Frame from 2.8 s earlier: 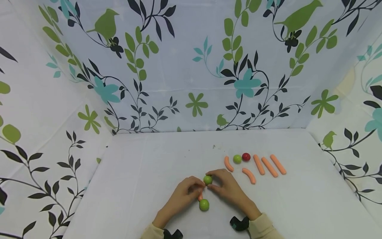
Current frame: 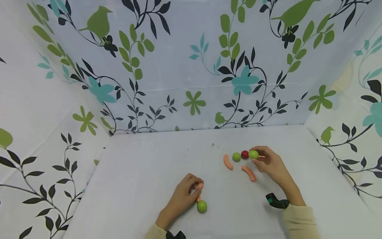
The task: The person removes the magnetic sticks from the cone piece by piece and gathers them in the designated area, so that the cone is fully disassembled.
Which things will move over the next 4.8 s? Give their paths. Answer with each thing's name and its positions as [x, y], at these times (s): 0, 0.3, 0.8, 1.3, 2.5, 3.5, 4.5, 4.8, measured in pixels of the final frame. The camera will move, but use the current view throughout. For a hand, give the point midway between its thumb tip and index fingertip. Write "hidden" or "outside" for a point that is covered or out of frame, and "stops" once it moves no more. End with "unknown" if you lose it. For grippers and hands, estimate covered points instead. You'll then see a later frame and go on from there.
green magnetic ball: [253, 154] [269, 151] [259, 150] [242, 145] stops
green magnetic ball: [202, 206] [203, 205] [205, 205] [205, 205] [205, 204] [207, 199] [214, 198] [215, 197]
curved peach magnetic stick: [199, 193] [198, 191] [198, 193] [197, 194] hidden [200, 197] [204, 197] [205, 198]
left hand: [200, 184] [198, 184] [197, 185] [195, 185] [199, 198] [199, 196] [205, 198] [206, 197]
right hand: [248, 154] [264, 151] [255, 150] [237, 144] [236, 143] [240, 148] [217, 185] [213, 189]

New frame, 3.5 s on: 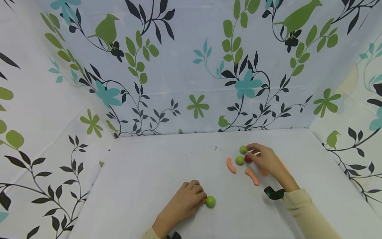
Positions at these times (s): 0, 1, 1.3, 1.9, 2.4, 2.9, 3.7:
green magnetic ball: [210, 202] [217, 200] [217, 200] [217, 202] [218, 202] [224, 200] [234, 187]
curved peach magnetic stick: [203, 200] [208, 200] [208, 200] [208, 200] [208, 199] [211, 191] [222, 179]
left hand: [202, 198] [208, 201] [209, 200] [209, 201] [209, 199] [211, 190] [221, 179]
right hand: [243, 151] [220, 188] [216, 192] [214, 200] [214, 201] [220, 199] [231, 187]

